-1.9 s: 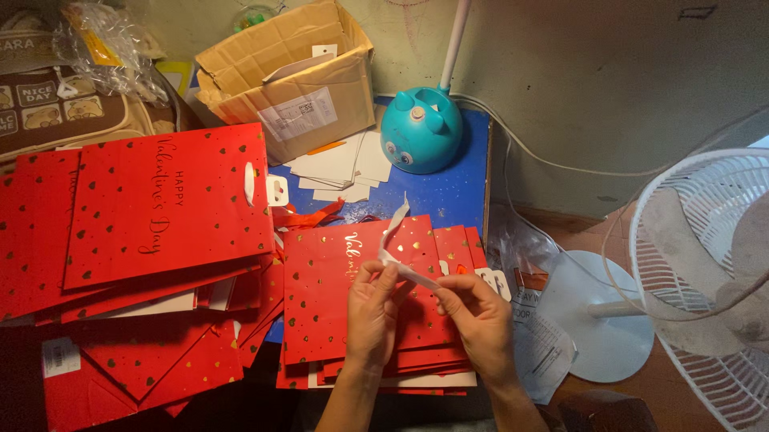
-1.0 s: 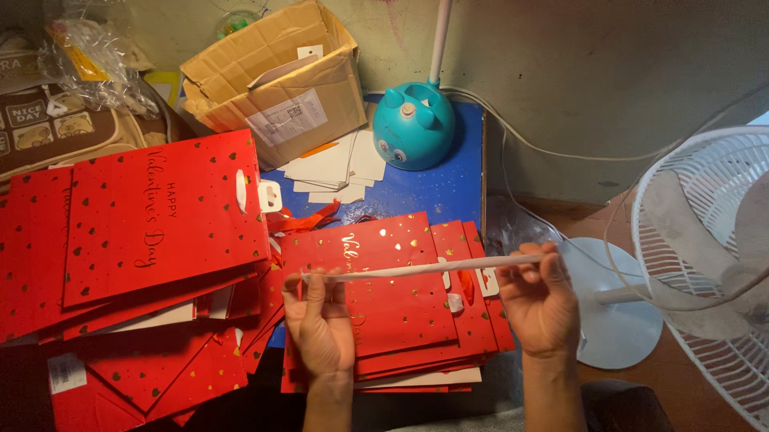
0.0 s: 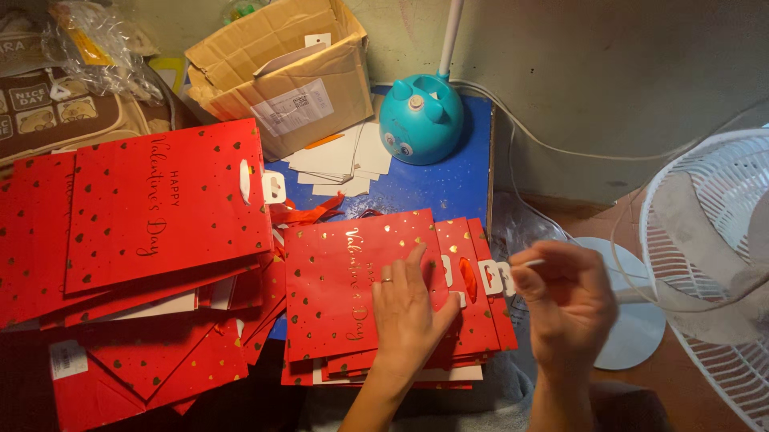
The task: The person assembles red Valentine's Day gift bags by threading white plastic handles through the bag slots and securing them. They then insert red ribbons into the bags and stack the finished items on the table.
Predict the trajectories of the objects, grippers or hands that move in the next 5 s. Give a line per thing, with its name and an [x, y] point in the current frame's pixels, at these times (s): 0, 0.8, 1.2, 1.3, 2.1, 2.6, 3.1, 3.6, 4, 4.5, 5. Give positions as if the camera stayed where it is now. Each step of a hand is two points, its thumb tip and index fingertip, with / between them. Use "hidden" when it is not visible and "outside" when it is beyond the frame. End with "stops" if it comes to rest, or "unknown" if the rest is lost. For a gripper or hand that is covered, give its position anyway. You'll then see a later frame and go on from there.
white ribbon handle: [531, 263] [428, 271] [430, 272] [434, 271] [476, 264] [432, 255] [433, 283] [430, 293] [413, 279] [416, 284] [426, 287]
red Valentine's gift bag: [364, 284] [364, 253] [365, 253] [369, 254] [381, 248] [384, 252] [384, 260] [387, 266] [390, 268] [393, 267] [406, 267]
left hand: [456, 296]/[420, 244] [413, 263]/[414, 254] [416, 266]/[416, 254] [421, 267]/[421, 255] [446, 258]/[445, 258] [411, 250]/[414, 247] [449, 278]/[445, 269] [449, 286]/[436, 262] [422, 267]/[426, 270] [445, 276]/[446, 278] [456, 284]/[452, 286]
right hand: [521, 268]/[540, 252] [435, 268]/[430, 261] [439, 273]/[438, 268] [443, 273]/[445, 265] [464, 266]/[464, 223] [472, 270]/[473, 246] [468, 282]/[469, 259] [477, 293]/[474, 282] [478, 293]/[477, 285] [482, 292]/[480, 283] [494, 300]/[498, 297]

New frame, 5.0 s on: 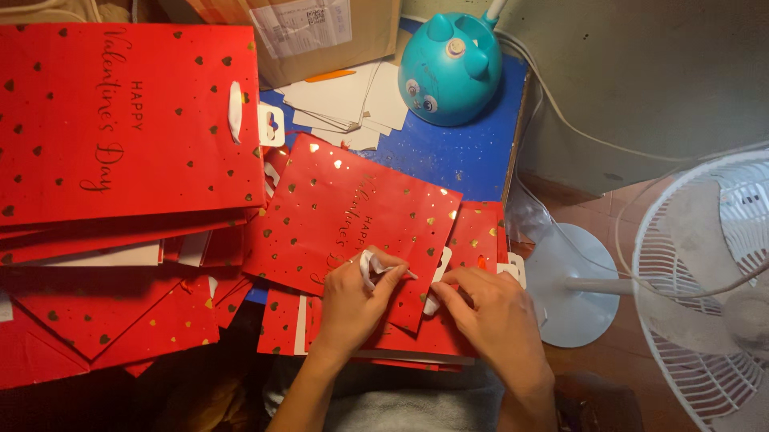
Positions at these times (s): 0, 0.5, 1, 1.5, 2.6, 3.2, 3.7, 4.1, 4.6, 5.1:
white ribbon handle: [367, 266] [362, 266] [312, 267] [333, 257] [415, 370] [408, 376] [412, 387] [404, 387] [395, 385] [401, 365]
red Valentine's gift bag: [353, 233] [352, 230] [365, 239] [368, 237] [391, 271] [387, 272] [383, 277] stops
left hand: [401, 266]/[396, 268] [395, 263]/[390, 267] [331, 253]/[337, 252] [361, 290]/[353, 262] [432, 255]/[441, 248] [438, 265]/[436, 276] [447, 267]/[437, 281] [450, 273]/[449, 287] [437, 270]/[443, 289] [435, 272]/[438, 290]
right hand: [440, 289]/[445, 286] [459, 306]/[465, 304] [455, 299]/[460, 286] [441, 284]/[456, 263] [475, 295]/[490, 244] [468, 274]/[478, 241] [465, 296]/[466, 266] [484, 271]/[466, 257] [472, 268]/[459, 266] [478, 269]/[463, 258]

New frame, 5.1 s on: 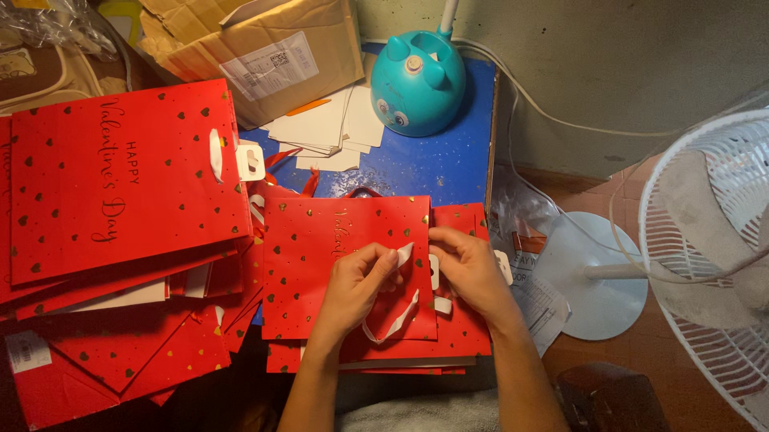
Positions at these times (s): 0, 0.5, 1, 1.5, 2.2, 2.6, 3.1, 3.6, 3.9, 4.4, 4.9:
white ribbon handle: [370, 334] [381, 308] [380, 283] [396, 269] [418, 274] [405, 275] [399, 292] [379, 367] [398, 338] [319, 326] [331, 332]
red Valentine's gift bag: [348, 268] [347, 268] [346, 269] [344, 270] [336, 281] [308, 305] [307, 300] [271, 321] [292, 343] [232, 335] [245, 317]
left hand: [390, 253]/[398, 269] [388, 251]/[389, 271] [379, 252]/[379, 242] [384, 253]/[386, 249] [435, 300]/[406, 267] [383, 318]/[374, 319] [375, 335]/[362, 338] [321, 360]/[306, 368] [338, 398]/[325, 403] [241, 391]/[225, 390] [262, 394]/[240, 400]
right hand: [429, 247]/[417, 240] [430, 246]/[422, 235] [434, 241]/[425, 231] [456, 226]/[449, 225] [489, 238]/[486, 234] [438, 335]/[433, 314] [416, 297]/[409, 289] [428, 384]/[373, 341] [401, 384]/[387, 363] [322, 420]/[305, 364] [333, 418]/[325, 383]

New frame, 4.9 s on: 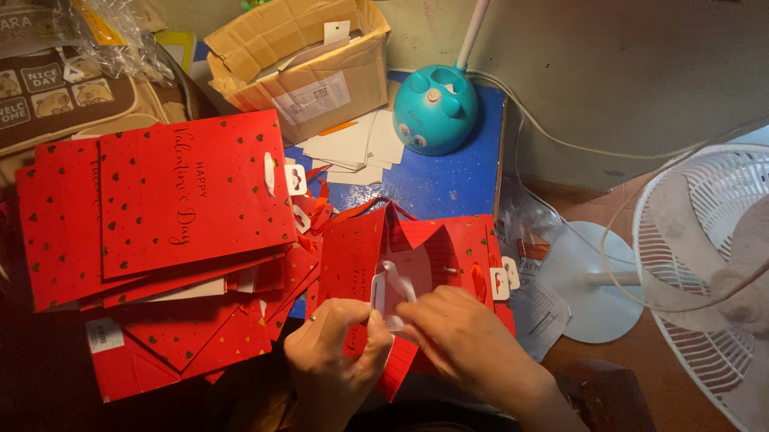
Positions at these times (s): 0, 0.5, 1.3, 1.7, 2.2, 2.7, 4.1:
white ribbon handle: [399, 288] [390, 280] [458, 278] [462, 279] [462, 279] [462, 279] [450, 264]
red Valentine's gift bag: [351, 276] [358, 280] [397, 290] [398, 285] [404, 288] [404, 288] [396, 276]
stack of red gift bags: [463, 264] [463, 264] [463, 264] [463, 264] [463, 264] [463, 264] [405, 299]
left hand: [373, 313]/[364, 314] [376, 320]/[368, 325] [465, 353]/[458, 299] [464, 352]/[439, 284] [468, 360]/[450, 286] [468, 361]/[455, 291] [459, 352]/[448, 281]
right hand: [407, 334]/[401, 314] [410, 358]/[405, 343] [482, 299]/[479, 264] [470, 303]/[476, 263] [490, 301]/[490, 275] [486, 314]/[510, 271] [518, 292]/[507, 262]

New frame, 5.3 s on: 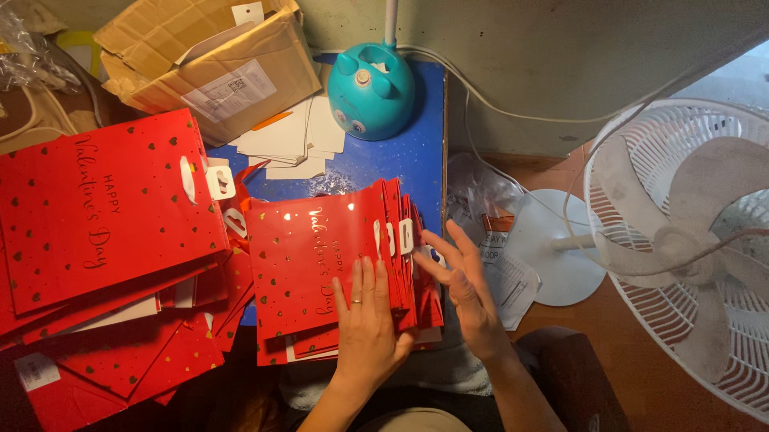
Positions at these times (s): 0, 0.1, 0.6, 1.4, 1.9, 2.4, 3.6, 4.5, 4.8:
white ribbon handle: [377, 238] [377, 238] [363, 238] [368, 236] [367, 242] [372, 252] [376, 232] [379, 213] hidden
red Valentine's gift bag: [324, 262] [324, 262] [303, 255] [309, 253] [308, 253] [312, 256] [325, 250] [300, 257] [275, 240]
stack of red gift bags: [345, 282] [345, 282] [334, 278] [333, 275] [333, 277] [335, 279] [342, 271] [340, 276] [343, 257]
left hand: [410, 333]/[376, 263] [394, 324]/[374, 262] [360, 318]/[351, 259] [358, 327]/[364, 265] [357, 335]/[363, 277] [398, 361]/[372, 288] [375, 313]/[382, 280] [360, 297]/[382, 264] [358, 236]/[368, 216]
right hand: [463, 270]/[452, 226] [471, 263]/[457, 221] [468, 277]/[455, 243] [480, 270]/[460, 229] [475, 271]/[456, 246] [426, 295]/[432, 252] [443, 257]/[432, 238] [497, 258]/[474, 204] [489, 265]/[483, 195]

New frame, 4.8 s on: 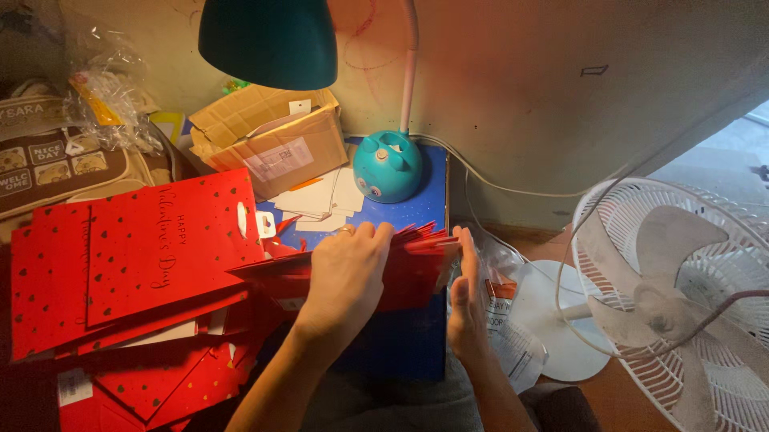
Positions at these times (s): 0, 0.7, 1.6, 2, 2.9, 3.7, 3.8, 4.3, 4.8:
white ribbon handle: hidden hidden hidden hidden hidden [423, 157] [430, 204] [415, 221] [415, 221]
red Valentine's gift bag: [312, 254] [319, 266] [337, 285] [358, 246] [329, 251] [380, 193] [380, 220] [366, 234] [366, 234]
stack of red gift bags: [361, 270] [344, 285] [359, 298] [363, 277] [360, 260] [393, 207] [390, 229] [376, 244] [376, 244]
left hand: [373, 254]/[381, 240] [393, 272]/[385, 224] [386, 262]/[386, 253] [364, 303]/[331, 234] [312, 296]/[229, 254] [289, 257]/[278, 214] [295, 293]/[288, 233] [246, 296]/[241, 268] [112, 261]/[57, 233]
right hand: [467, 277]/[466, 233] [423, 261]/[432, 215] [404, 260]/[403, 239] [396, 282]/[387, 215] [340, 298]/[300, 242] [359, 259]/[332, 234] [354, 266]/[330, 240] [282, 284]/[280, 255] [196, 232]/[209, 219]

